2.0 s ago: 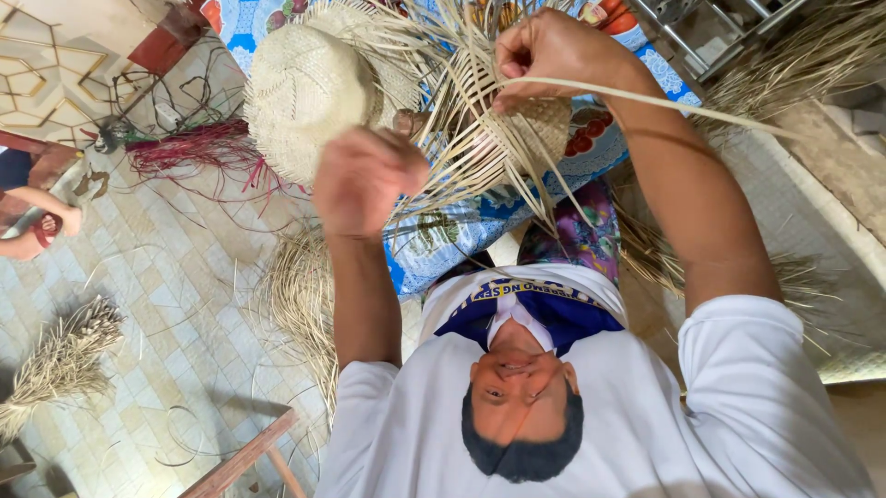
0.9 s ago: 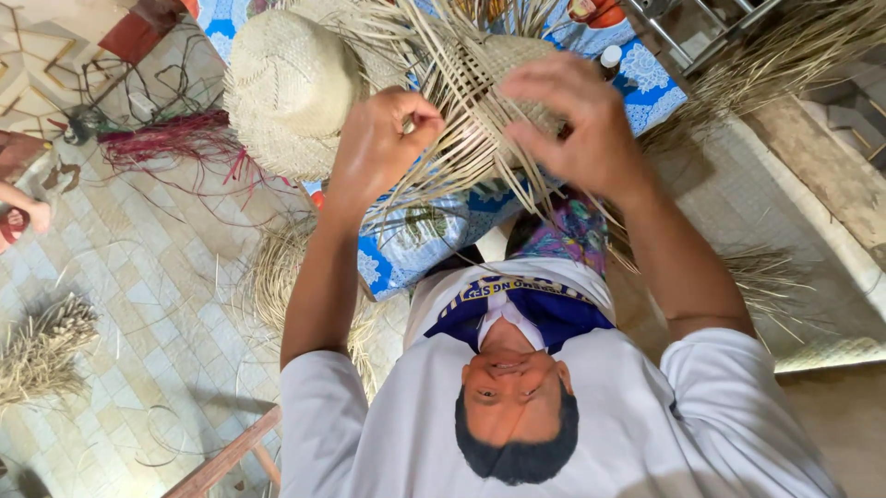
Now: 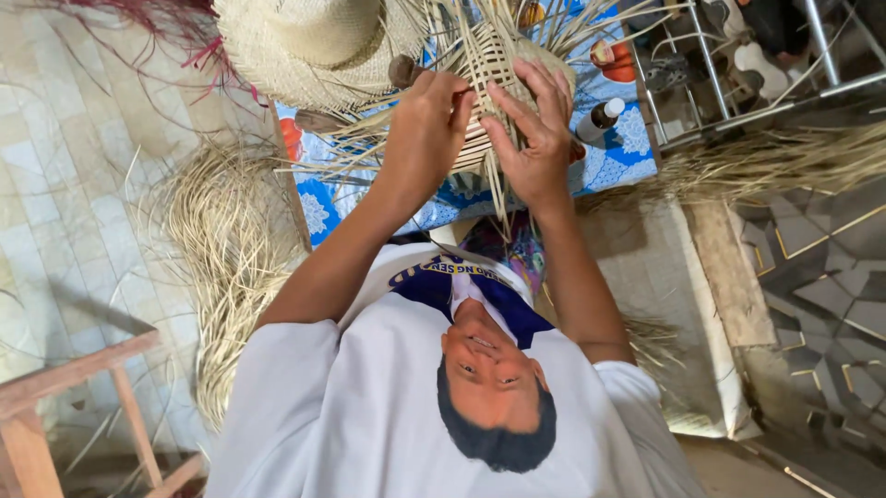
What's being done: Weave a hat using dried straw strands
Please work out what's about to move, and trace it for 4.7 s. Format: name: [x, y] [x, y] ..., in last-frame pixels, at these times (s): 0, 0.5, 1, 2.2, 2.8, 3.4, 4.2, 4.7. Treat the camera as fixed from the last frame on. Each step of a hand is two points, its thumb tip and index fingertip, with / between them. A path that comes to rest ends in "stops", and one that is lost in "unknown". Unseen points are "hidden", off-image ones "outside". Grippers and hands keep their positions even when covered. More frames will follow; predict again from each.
partly woven straw hat: [501, 104] [514, 90] [501, 88] [490, 91] [485, 89] stops
left hand: [470, 96]/[467, 97] [474, 93]/[467, 103] [468, 93]/[467, 103] [453, 96]/[456, 83] stops

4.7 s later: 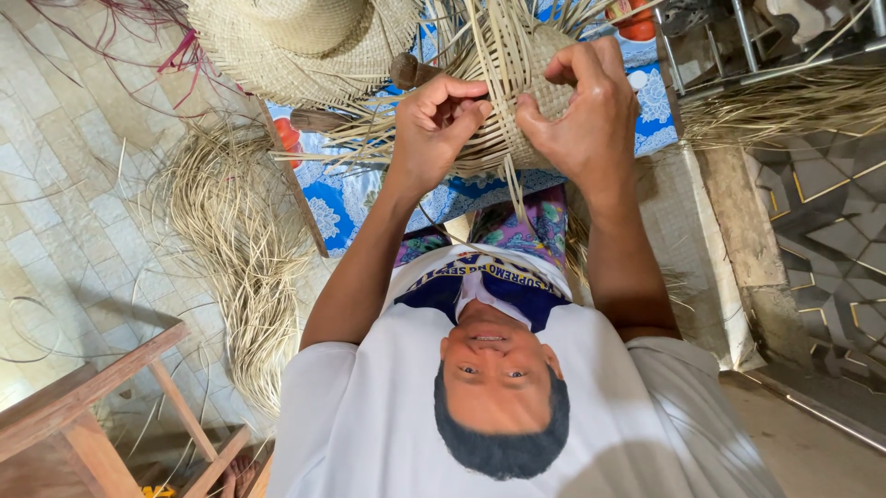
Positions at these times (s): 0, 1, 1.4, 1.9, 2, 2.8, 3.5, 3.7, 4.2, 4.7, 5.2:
right hand: [527, 99]/[554, 79] [521, 110]/[547, 82] [523, 119]/[550, 84] [519, 107]/[552, 85] [521, 105]/[551, 86] [509, 118]/[548, 86] [518, 117]/[547, 85] [539, 111]/[553, 82] [541, 139]/[569, 29] [512, 142]/[550, 27] [509, 110]/[552, 28]

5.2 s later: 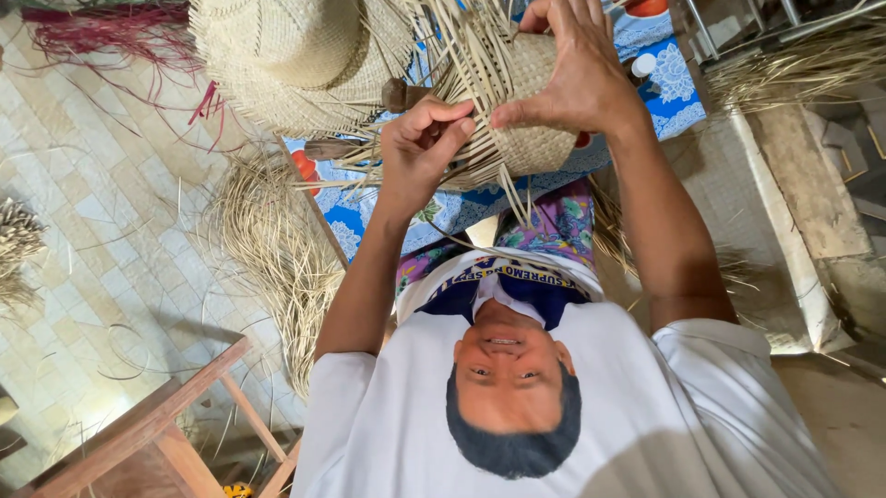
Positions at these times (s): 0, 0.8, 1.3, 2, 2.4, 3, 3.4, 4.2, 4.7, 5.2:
partly woven straw hat: [509, 102] [535, 90] [507, 104] [494, 136] [516, 119] [495, 172] stops
left hand: [470, 124]/[471, 108] [465, 102]/[457, 136] [459, 99]/[450, 143] [452, 96]/[458, 142] [458, 98]/[442, 137] [434, 145]/[427, 178] [427, 161]/[431, 196] [377, 282]/[376, 276] [299, 288]/[297, 284] [430, 207]/[432, 193]
right hand: [494, 124]/[531, 31] [497, 103]/[530, 25] [560, 10]/[553, 18] [595, 155]/[601, 136] [587, 139]/[588, 117] [562, 158]/[553, 139] [570, 140]/[556, 125] [572, 268]/[559, 217] [572, 284]/[563, 212] [529, 195]/[528, 185]

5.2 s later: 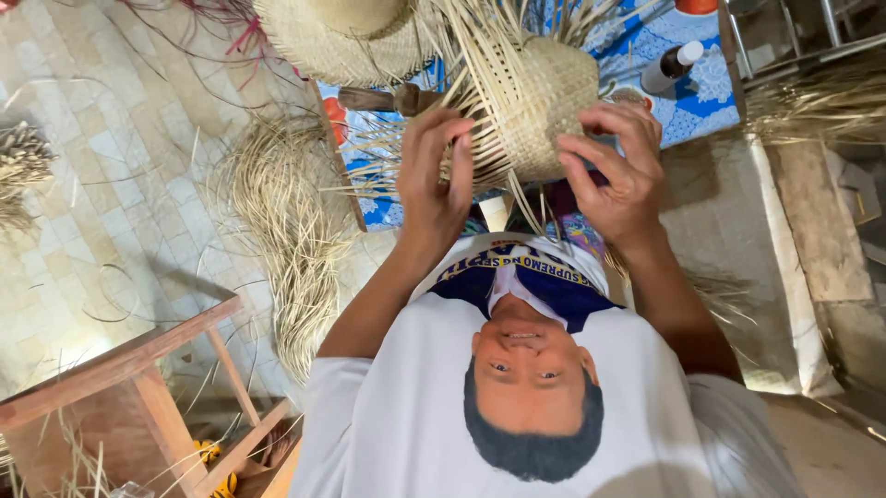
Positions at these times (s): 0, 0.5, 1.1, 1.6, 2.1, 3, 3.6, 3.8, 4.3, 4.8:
left hand: [462, 141]/[467, 126] [481, 112]/[477, 104] [481, 117]/[481, 108] [487, 121]/[471, 89] [481, 122]/[481, 76] [476, 125]/[509, 99] [473, 127]/[493, 81] [481, 122]/[476, 97] [483, 118]/[469, 124] [487, 118]/[466, 127]
right hand: [557, 151]/[559, 139] [507, 121]/[528, 108] [507, 124]/[537, 103] [520, 118]/[541, 93] [537, 81]/[520, 68] [544, 100]/[546, 63] [484, 115]/[481, 88] [485, 106]/[491, 90] [492, 101]/[497, 85] [484, 93]/[490, 87]

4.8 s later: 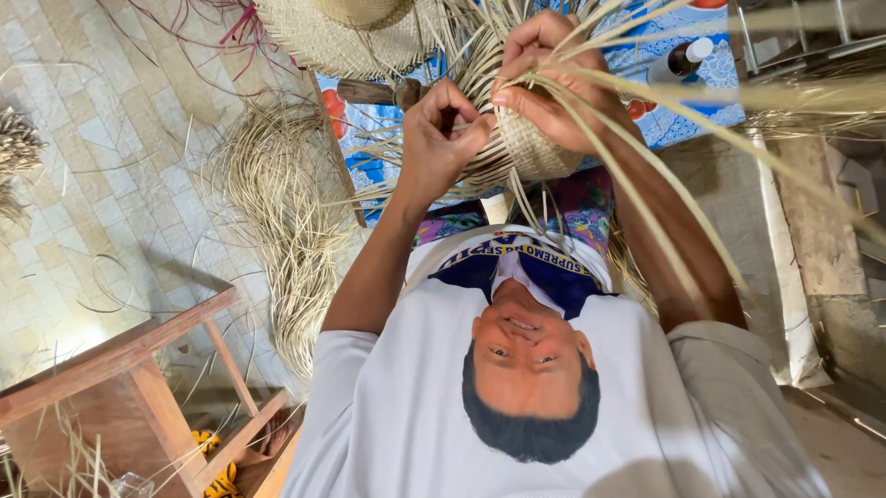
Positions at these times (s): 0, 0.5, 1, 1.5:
left hand: [492, 119]/[470, 128] [492, 110]/[470, 120] [494, 114]/[479, 99] [497, 112]/[484, 97]
right hand: [490, 95]/[496, 88] [502, 142]/[504, 131] [490, 95]/[498, 84] [509, 135]/[506, 127]

